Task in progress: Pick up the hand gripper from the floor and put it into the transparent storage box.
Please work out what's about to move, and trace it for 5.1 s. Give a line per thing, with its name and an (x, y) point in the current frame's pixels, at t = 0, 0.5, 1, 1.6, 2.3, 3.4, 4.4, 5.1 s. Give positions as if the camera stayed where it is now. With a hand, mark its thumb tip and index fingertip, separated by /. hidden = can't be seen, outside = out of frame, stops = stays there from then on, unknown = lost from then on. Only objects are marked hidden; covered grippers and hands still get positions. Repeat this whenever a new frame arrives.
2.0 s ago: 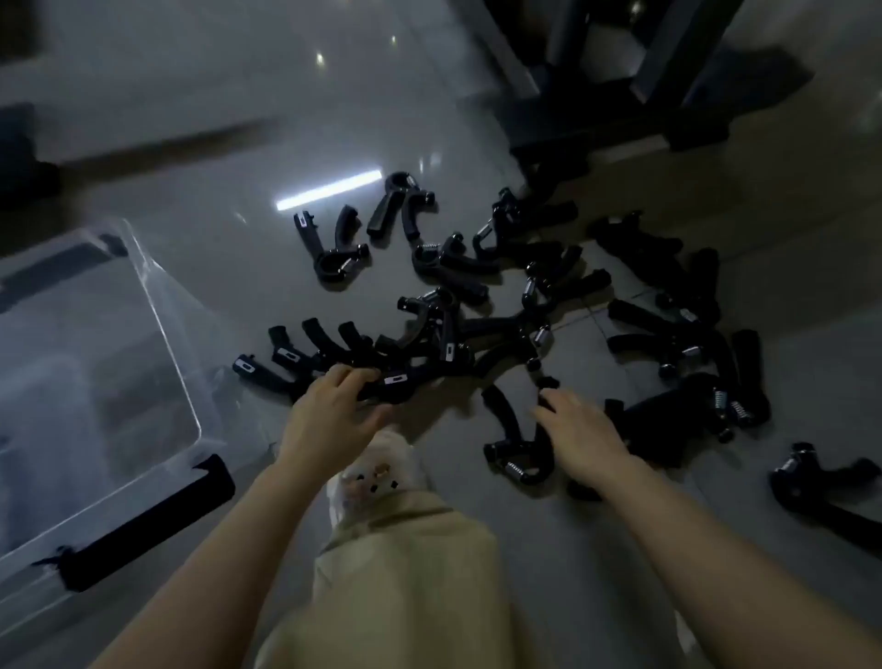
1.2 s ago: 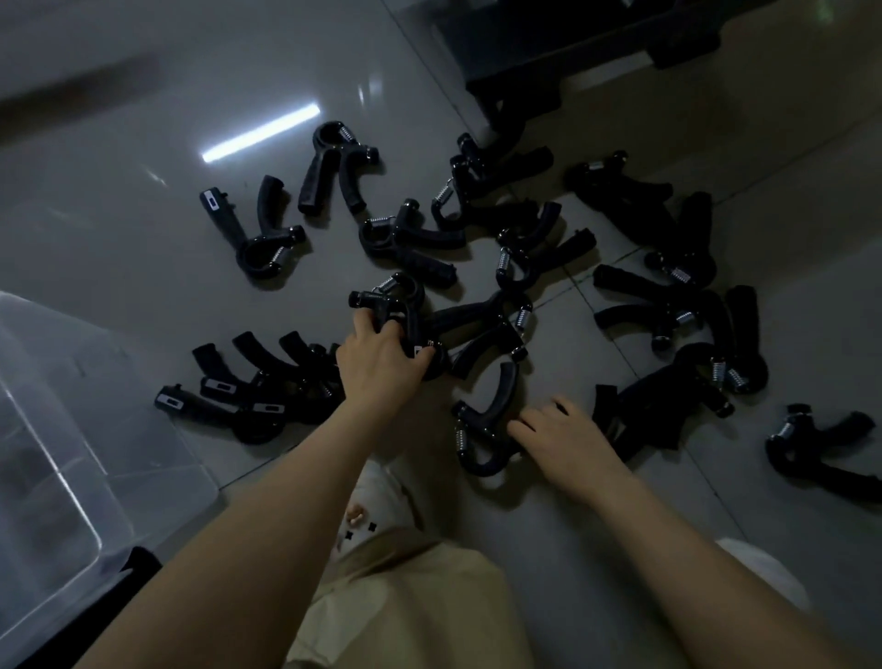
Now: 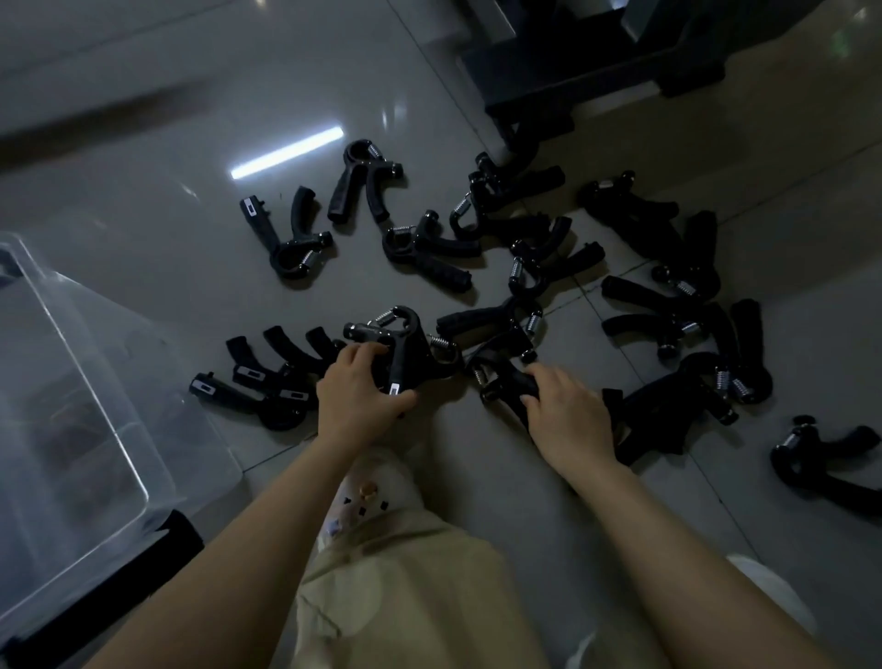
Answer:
black hand gripper: (387, 345) (226, 363) outside outside outside (118, 475) (115, 497) (115, 497)
black hand gripper: (507, 382) (398, 321) outside (94, 463) (100, 496) stops
black hand gripper: (434, 359) (434, 359) (434, 359) (434, 359) (434, 359) (434, 359) (434, 359) (415, 355)
transparent storage box: (90, 435) (90, 435) (90, 435) (90, 435) (90, 435) (33, 443) outside (100, 421)
left hand: (416, 391)/(387, 350) (287, 433)/(245, 369) outside outside (35, 454)/outside (148, 510)/(146, 417) (127, 466)/(102, 410) (421, 387)/(414, 321)
right hand: (524, 387)/(527, 361) (434, 333)/(431, 301) outside (126, 482)/(136, 460) (28, 425)/(17, 356) (110, 407)/(82, 342) (57, 412)/(81, 338) (492, 428)/(500, 418)

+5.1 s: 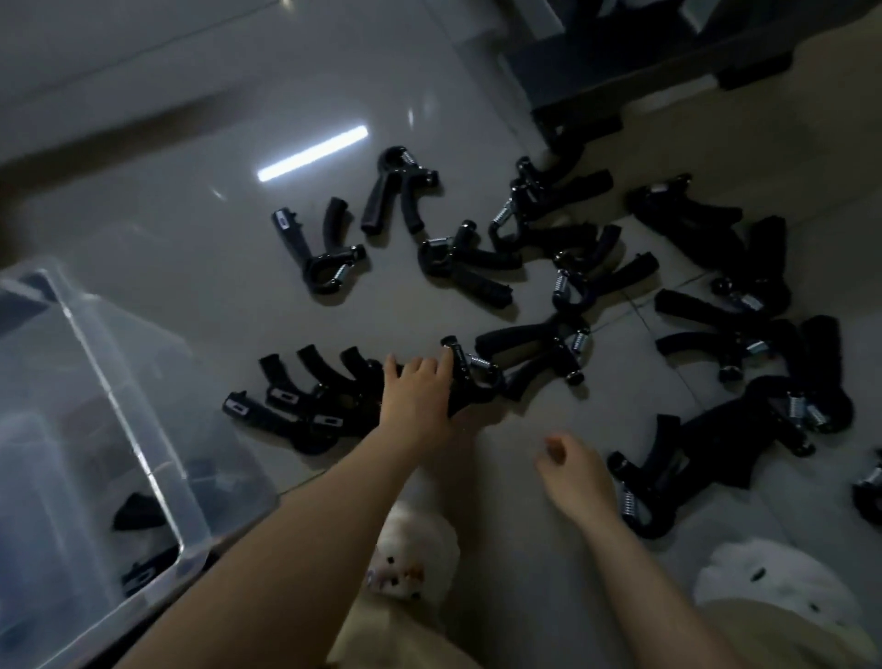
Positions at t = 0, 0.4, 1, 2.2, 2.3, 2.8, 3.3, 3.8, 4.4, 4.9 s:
black hand gripper: (452, 378) (439, 376) (429, 395) (477, 390) (535, 392) (569, 396) (463, 349) (368, 341) (458, 359) (458, 363)
black hand gripper: (544, 350) (542, 347) (547, 397) (571, 404) (574, 406) (578, 411) (469, 359) (374, 352) (463, 370) (463, 374)
black hand gripper: (353, 397) (353, 397) (353, 397) (353, 397) (353, 397) (353, 397) (492, 427) (435, 413) (549, 406) (553, 398)
black hand gripper: (322, 389) (322, 389) (322, 389) (322, 389) (322, 389) (322, 389) (322, 389) (322, 389) (322, 389) (340, 398)
left hand: (458, 412)/(450, 341) (442, 408)/(428, 353) (430, 427)/(413, 371) (476, 436)/(454, 376) (524, 437)/(508, 374) (556, 439)/(549, 388) (476, 400)/(442, 336) (389, 386)/(349, 335) (472, 410)/(431, 334) (311, 422)/(324, 401)
right hand: (534, 456)/(541, 443) (555, 387)/(545, 351) (557, 420)/(541, 410) (589, 448)/(601, 418) (601, 443)/(608, 415) (612, 448)/(618, 426) (484, 448)/(492, 439) (469, 429)/(459, 428) (567, 442)/(555, 418) (503, 437)/(497, 428)

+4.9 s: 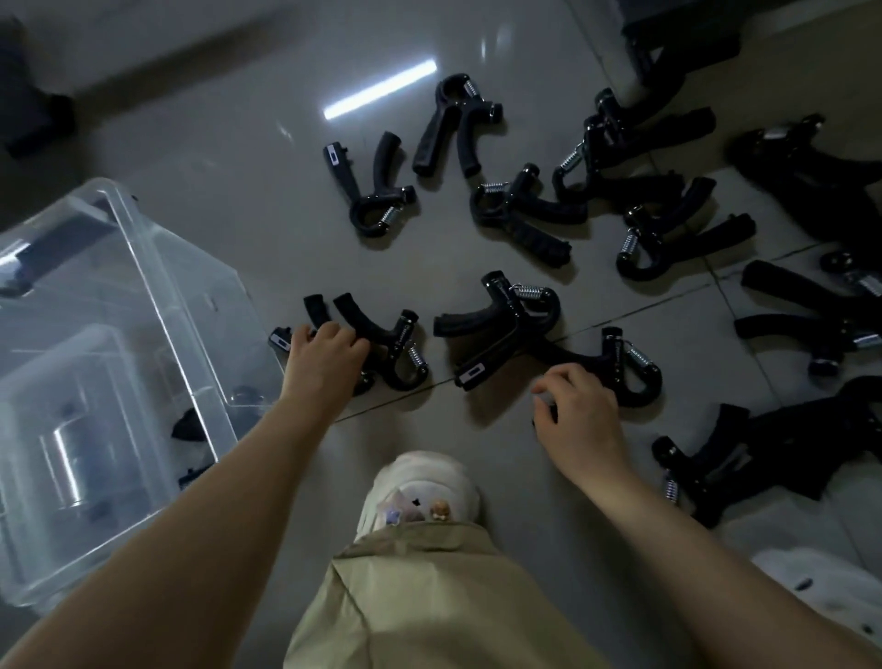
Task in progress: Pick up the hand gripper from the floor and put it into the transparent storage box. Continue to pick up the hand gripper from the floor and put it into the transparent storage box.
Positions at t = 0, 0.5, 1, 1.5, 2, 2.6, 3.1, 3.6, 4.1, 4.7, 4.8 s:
black hand gripper: (503, 323) (503, 323) (503, 323) (506, 313) (504, 315) (414, 272) (13, 344) (157, 328) (201, 337) stops
black hand gripper: (507, 335) (507, 335) (507, 335) (510, 326) (508, 327) (423, 286) (37, 352) (168, 336) (210, 344) stops
black hand gripper: (604, 372) (625, 379) (625, 379) (615, 381) (612, 384) (565, 419) (29, 469) outside (4, 442) (119, 438) (125, 437)
black hand gripper: (379, 345) (502, 317) (604, 371) (599, 371) (606, 378) (574, 393) (186, 373) (146, 406) (170, 413) (217, 420) (220, 418)
left hand: (350, 365)/(364, 346) (496, 371)/(479, 347) (586, 431)/(593, 399) (521, 358)/(491, 297) (505, 360)/(487, 295) (425, 347)/(385, 246) (66, 404)/outside (170, 352)/(144, 307) (210, 369)/(187, 314) (197, 339)/(198, 315) (204, 358)/(196, 316)
right hand: (542, 405)/(536, 396) (543, 347)/(551, 347) (615, 398)/(657, 393) (584, 447)/(577, 370) (590, 431)/(579, 359) (534, 422)/(523, 340) (178, 442)/(77, 319) (142, 463)/(67, 416) (149, 470)/(104, 428) (187, 450)/(135, 401) (188, 453)/(139, 402)

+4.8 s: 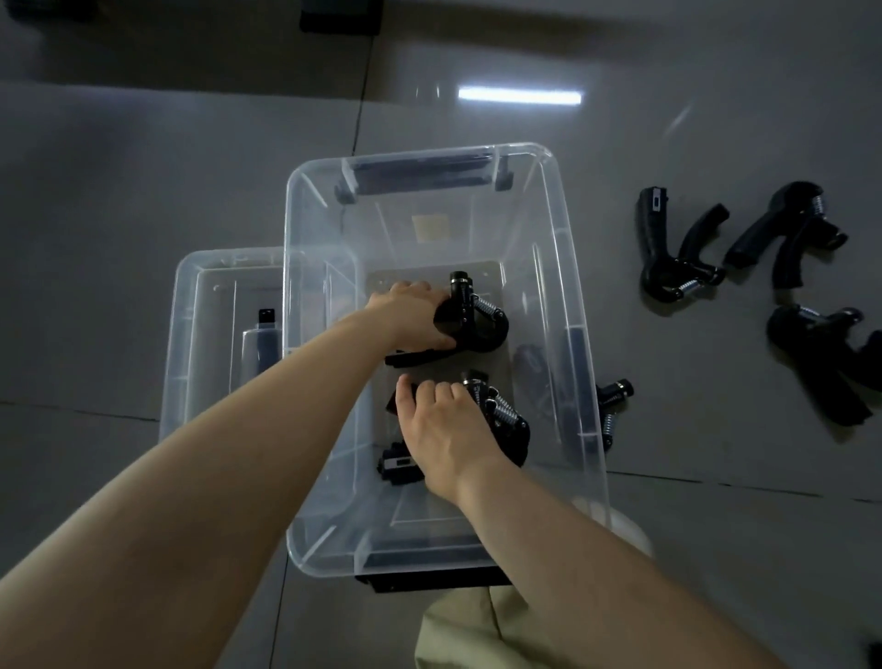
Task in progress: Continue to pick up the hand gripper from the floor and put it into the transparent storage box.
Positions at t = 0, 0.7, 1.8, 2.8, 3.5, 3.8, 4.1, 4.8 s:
black hand gripper: (432, 452) (432, 452) (432, 452) (467, 429) (441, 431) (402, 422) (413, 413) (406, 368)
black hand gripper: (424, 466) (424, 466) (424, 466) (470, 438) (444, 442) (404, 435) (416, 426) (409, 379)
black hand gripper: (458, 321) (443, 295) (478, 301) stops
black hand gripper: (462, 334) (447, 307) hidden (476, 310) stops
black hand gripper: (471, 435) (476, 435) (533, 394) (690, 468) (677, 472) stops
black hand gripper: (475, 422) (481, 423) (541, 380) (700, 458) (687, 461) (678, 463) (684, 464) (678, 461)
left hand: (453, 341)/(448, 289) (460, 330)/(413, 288) (388, 303)/(399, 293) (455, 471)/(451, 396) (412, 449)/(461, 393) (381, 404)/(433, 398) (390, 395)/(436, 385) (376, 353)/(430, 350)
right hand: (431, 443)/(402, 366) (435, 442)/(402, 364) (479, 405)/(367, 314) (648, 464)/(612, 365) (633, 466)/(613, 372) (628, 471)/(600, 377) (634, 480)/(607, 380) (634, 479)/(596, 378)

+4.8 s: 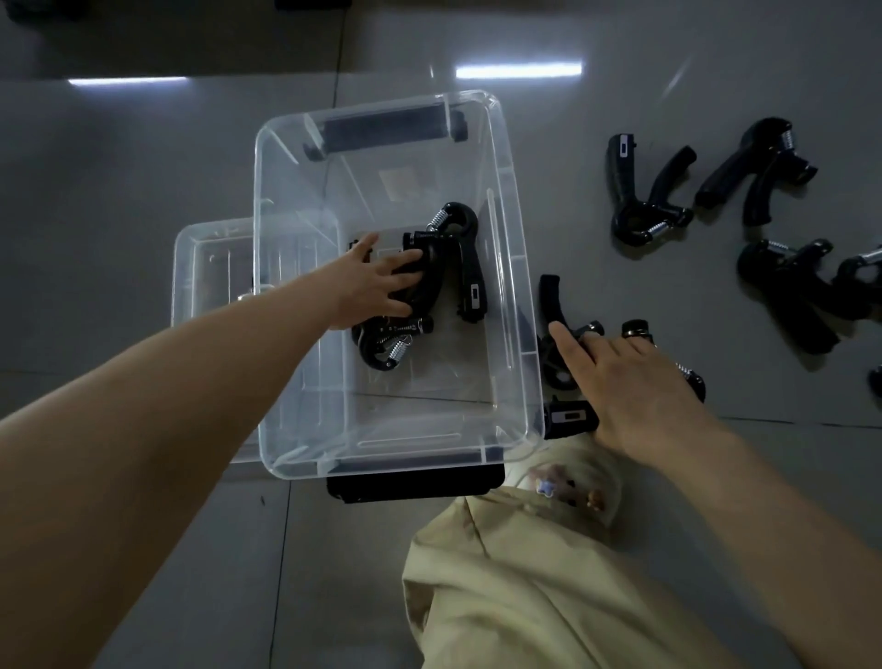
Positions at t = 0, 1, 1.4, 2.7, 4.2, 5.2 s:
black hand gripper: (386, 317) (365, 278) (371, 287) (372, 319) (359, 322) (359, 322)
black hand gripper: (623, 389) (432, 354) (432, 367) (439, 394) (418, 390) (461, 378)
black hand gripper: (628, 378) (437, 340) (437, 354) (444, 383) (424, 376) (433, 241)
left hand: (358, 306)/(410, 303) (391, 316)/(408, 281) (397, 327)/(415, 279) (414, 350)/(417, 283) (317, 350)/(313, 310) (454, 394)/(448, 378)
right hand: (592, 401)/(551, 307) (385, 353)/(315, 291) (406, 376)/(338, 306) (422, 386)/(373, 335) (413, 395)/(366, 323) (415, 309)/(395, 170)

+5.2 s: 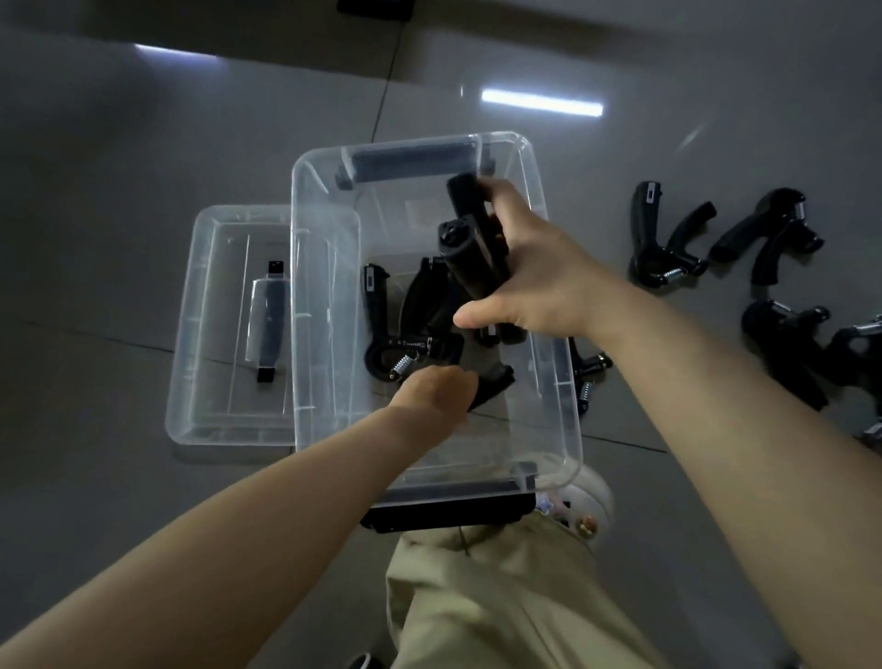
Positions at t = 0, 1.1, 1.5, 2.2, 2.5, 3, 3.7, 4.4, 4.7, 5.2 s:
black hand gripper: (471, 389) (430, 415) stops
black hand gripper: (480, 255) (428, 328) (436, 385) (437, 400) stops
black hand gripper: (586, 370) (586, 370) (586, 370) (586, 370) (586, 370) (586, 370) (586, 370) (578, 368) (621, 367) (656, 391)
black hand gripper: (788, 342) (788, 342) (788, 342) (788, 342) (788, 342) (788, 342) (788, 342) (788, 342) (788, 342) (775, 357)
left hand: (464, 404)/(459, 387) (352, 345)/(333, 288) (337, 355)/(345, 307) (363, 370)/(405, 302) (411, 333)/(407, 289) (421, 291)/(402, 270) (429, 284)/(414, 270) (563, 372)/(603, 333) (614, 370)/(627, 337) (634, 416)/(650, 363)
right hand: (456, 317)/(456, 183) (426, 375)/(414, 306) (442, 382)/(446, 374) (463, 407)/(461, 414) (476, 370)/(447, 348) (519, 368)/(505, 363) (528, 325)/(529, 291) (738, 428)/(734, 407) (770, 401)/(787, 374) (759, 389)/(812, 355)

